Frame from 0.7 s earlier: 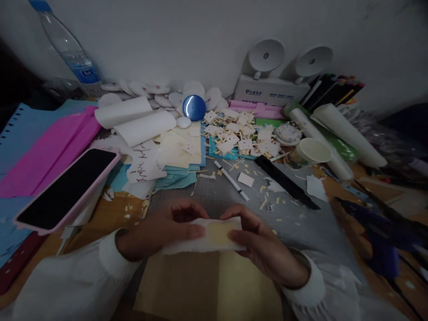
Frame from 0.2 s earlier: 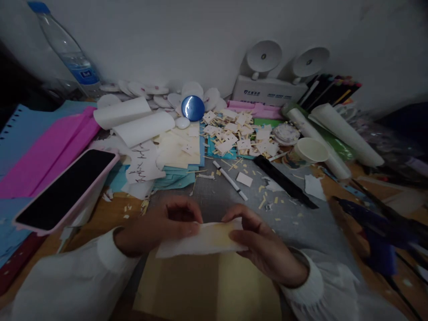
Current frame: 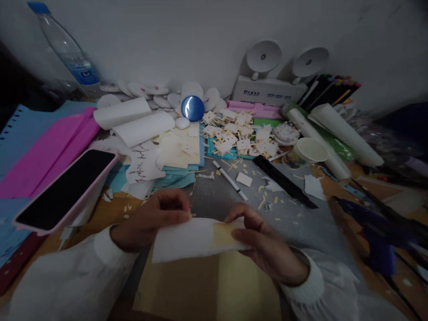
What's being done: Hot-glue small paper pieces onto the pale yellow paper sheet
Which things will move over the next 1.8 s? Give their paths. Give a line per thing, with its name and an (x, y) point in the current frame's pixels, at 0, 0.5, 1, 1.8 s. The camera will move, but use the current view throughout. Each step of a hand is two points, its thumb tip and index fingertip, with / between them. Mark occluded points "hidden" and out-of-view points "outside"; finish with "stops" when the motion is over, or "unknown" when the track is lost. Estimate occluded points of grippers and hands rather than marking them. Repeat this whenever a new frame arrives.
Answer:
white paper strip with yellow patch: (199, 239) (192, 265) (193, 266) (200, 257)
left hand: (194, 214)/(185, 216) (211, 237)/(207, 252) (208, 245)/(206, 252) (207, 242)/(206, 247)
right hand: (232, 231)/(229, 223) (219, 256)/(218, 243) (220, 236)/(222, 240) (225, 235)/(232, 240)

